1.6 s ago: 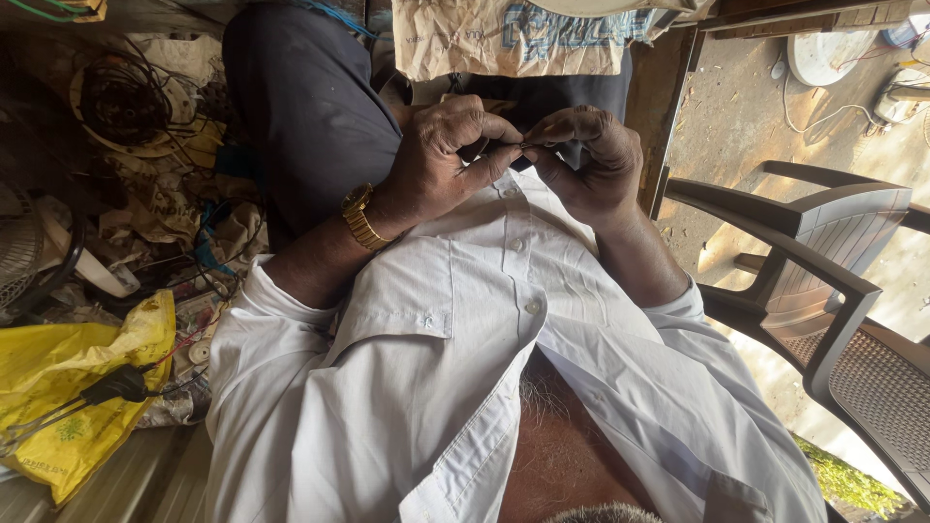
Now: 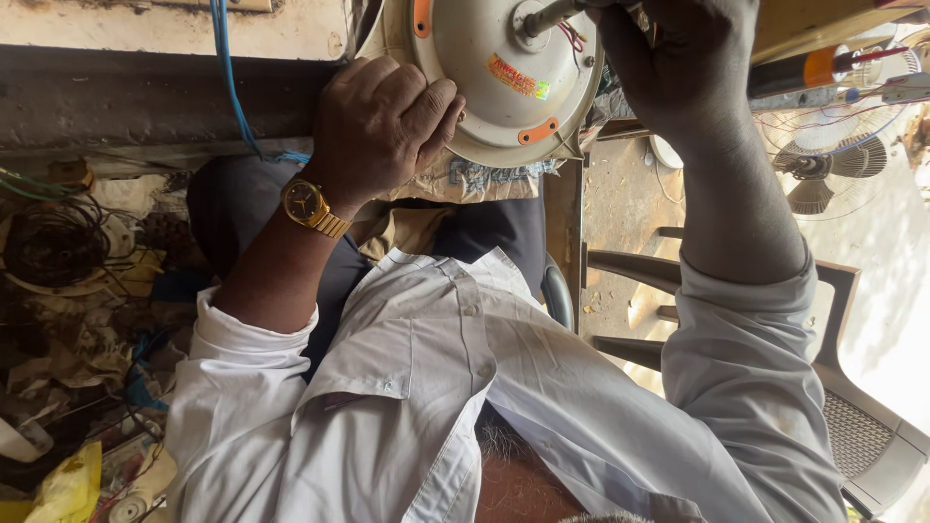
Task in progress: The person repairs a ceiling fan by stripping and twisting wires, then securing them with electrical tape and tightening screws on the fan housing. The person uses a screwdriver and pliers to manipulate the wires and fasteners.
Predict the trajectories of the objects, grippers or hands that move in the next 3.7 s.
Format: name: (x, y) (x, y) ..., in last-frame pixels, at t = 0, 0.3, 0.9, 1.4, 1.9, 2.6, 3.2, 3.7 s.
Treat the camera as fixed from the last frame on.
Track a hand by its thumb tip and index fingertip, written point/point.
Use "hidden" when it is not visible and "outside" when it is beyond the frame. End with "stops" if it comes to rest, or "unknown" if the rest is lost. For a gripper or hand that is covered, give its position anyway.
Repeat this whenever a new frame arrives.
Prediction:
left hand: (457, 104)/(446, 86) (461, 109)/(450, 92) (519, 52)/(524, 16) (558, 16)/(551, 31) (559, 15)/outside (540, 42)/outside (551, 14)/outside (563, 20)/(550, 9)
right hand: outside/(599, 2) (615, 12)/(594, 14) (602, 23)/(597, 14) (598, 20)/(582, 7) (580, 25)/(600, 9) (584, 25)/(594, 6) (577, 26)/(582, 6) (574, 33)/(581, 13)

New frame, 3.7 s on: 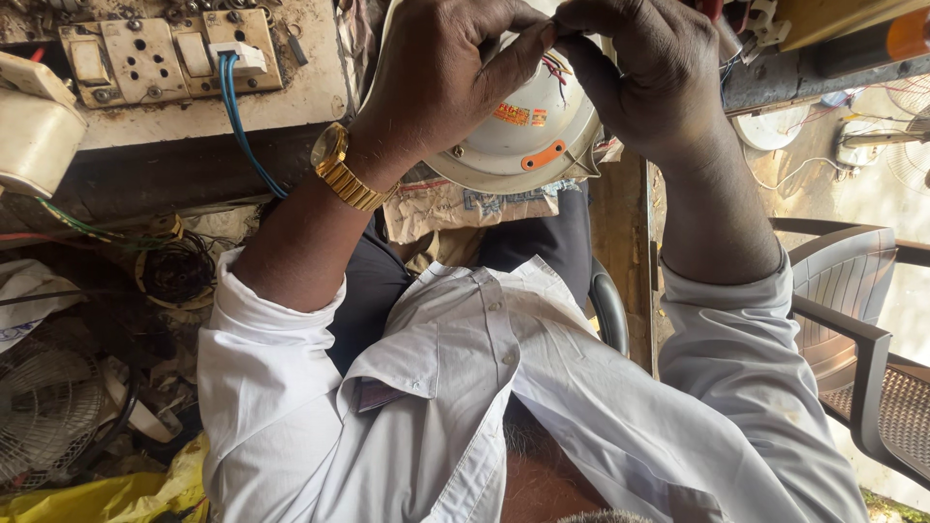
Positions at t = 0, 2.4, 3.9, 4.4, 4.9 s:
small red-handled screwdriver: hidden hidden (619, 111) (609, 82) (626, 63)
left hand: (555, 41)/(546, 29) (480, 66)/(487, 46) (531, 86)/(540, 44) stops
right hand: (574, 48)/(574, 31) (778, 51)/(783, 36) (606, 117)/(653, 98) (594, 91)/(650, 66) (608, 69)/(673, 52)

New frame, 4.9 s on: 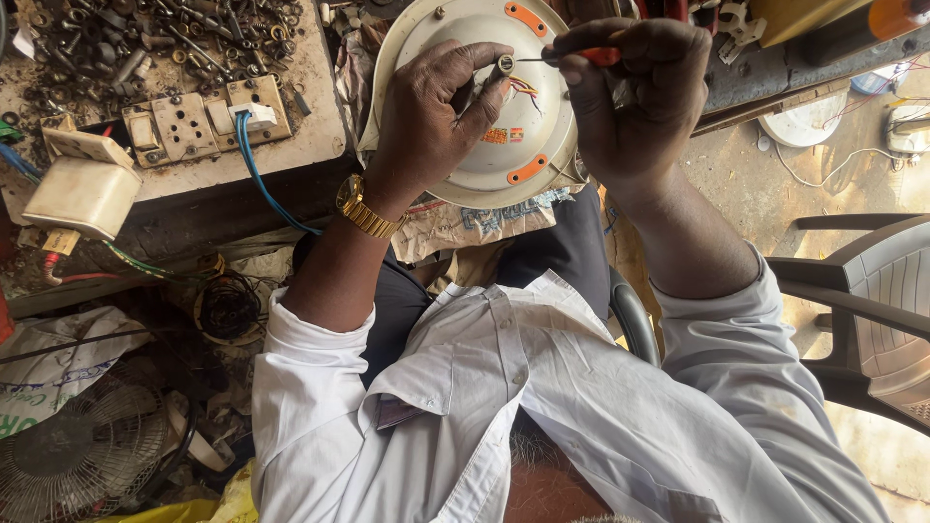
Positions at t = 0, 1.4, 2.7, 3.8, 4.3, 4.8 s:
small red-handled screwdriver: (584, 57) (543, 111) (569, 238) hidden hidden (655, 267)
left hand: (505, 86)/(505, 52) (505, 77)/(501, 45) (474, 21)/(473, 20) (475, 79)/(462, 84) (470, 37)/(467, 34) (504, 271)/(504, 269)
right hand: (569, 64)/(626, 40) (531, 117)/(568, 121) (559, 240)/(575, 239) (623, 306)/(628, 291) (633, 294)/(638, 286) (639, 259)/(655, 255)

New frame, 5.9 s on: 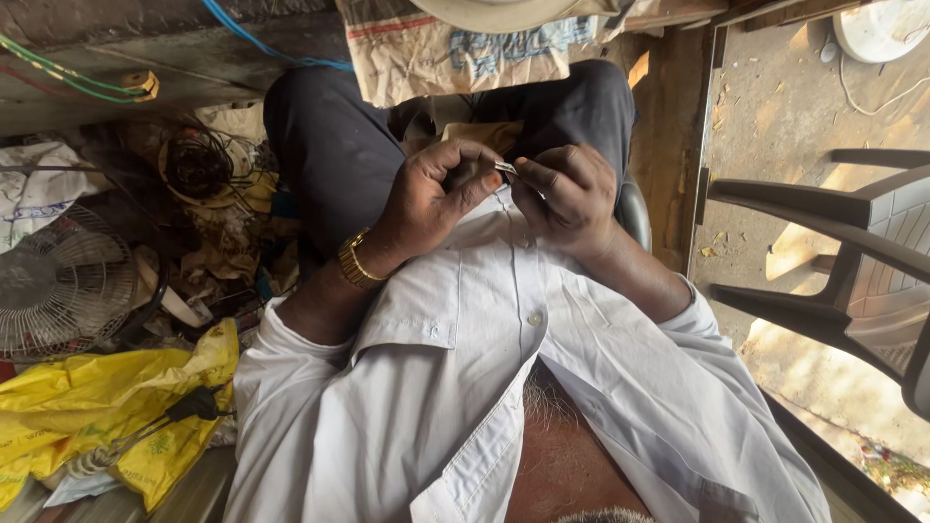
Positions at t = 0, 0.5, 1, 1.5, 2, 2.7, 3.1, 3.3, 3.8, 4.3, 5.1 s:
small metal split pin: (504, 167) (484, 174) (489, 182) (495, 179) (492, 175) (487, 172) (482, 190) (486, 177) (483, 177) stops
small red-handled screwdriver: (554, 173) (545, 177) (537, 181) (541, 176) (540, 177) (539, 178) (536, 183) (537, 179) (537, 179) (536, 177) hidden
left hand: (494, 177)/(493, 165) (478, 177)/(476, 169) (483, 187)/(479, 177) (483, 181)/(479, 173) (489, 189)/(485, 176) (476, 188)/(470, 188) (477, 191)/(472, 189) (475, 189)/(467, 189) (488, 189)/(476, 179) (478, 186)/(480, 181) (475, 178)/(476, 173)
right hand: (511, 177)/(520, 166) (483, 189)/(503, 170) (497, 196)/(505, 189) (509, 185)/(512, 187) (500, 184)/(502, 176) (499, 180)/(509, 177) (491, 201)/(500, 167) (488, 188)/(495, 170) (493, 182)/(504, 174) (494, 185)/(490, 179) (493, 183)/(486, 175)

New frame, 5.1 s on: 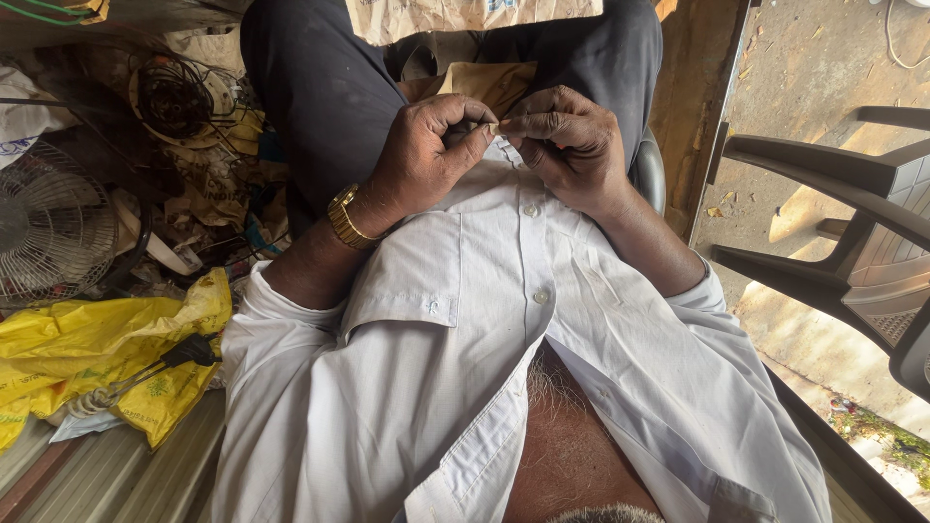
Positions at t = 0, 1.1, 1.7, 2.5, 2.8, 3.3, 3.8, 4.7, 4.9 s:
small metal split pin: (496, 125) (491, 130) (500, 126) (546, 75) (567, 50) (561, 43) (552, 57) (547, 66) (554, 65)
small red-handled screwdriver: hidden hidden (567, 139) (621, 100) (647, 85) (638, 82) (632, 91) hidden hidden
left hand: (492, 132)/(492, 126) (490, 148)/(493, 143) (495, 138)/(496, 130) (544, 89)/(544, 68) (564, 68)/(564, 39) (559, 60)/(558, 36) (552, 70)/(549, 48) (544, 87)/(550, 69) (548, 84)/(551, 69)
right hand: (511, 138)/(504, 129) (508, 145)/(499, 137) (507, 144)/(519, 120) (563, 85)/(570, 70) (583, 62)/(595, 52) (575, 60)/(587, 42) (570, 71)/(576, 52) (566, 88)/(563, 65) (564, 87)/(560, 68)

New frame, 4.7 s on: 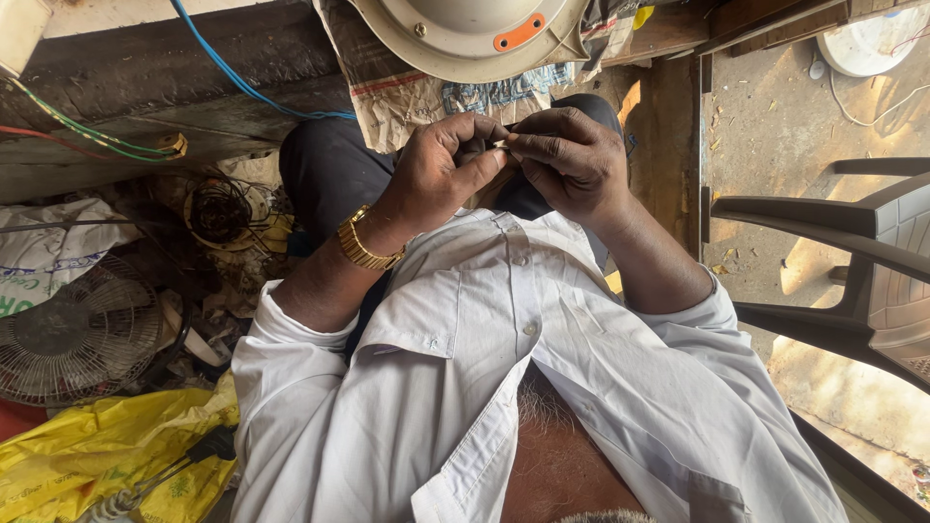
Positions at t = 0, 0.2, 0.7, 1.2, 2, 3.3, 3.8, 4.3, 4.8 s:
small red-handled screwdriver: hidden hidden (565, 164) (564, 165) (566, 170) (566, 182) (554, 176) stops
left hand: (501, 158)/(505, 146) (503, 155)/(506, 146) (504, 160)/(498, 152) (504, 159)/(495, 150) (508, 154)/(491, 157) (512, 161)/(498, 157) (504, 145)/(509, 149) (501, 152)/(509, 149) (497, 162)/(500, 165)
right hand: (519, 157)/(511, 141) (517, 157)/(509, 143) (508, 171)/(512, 146) (513, 158)/(519, 149) (524, 155)/(533, 145) (521, 165)/(522, 152) (508, 162)/(512, 140) (505, 171)/(510, 148) (502, 187)/(509, 143)

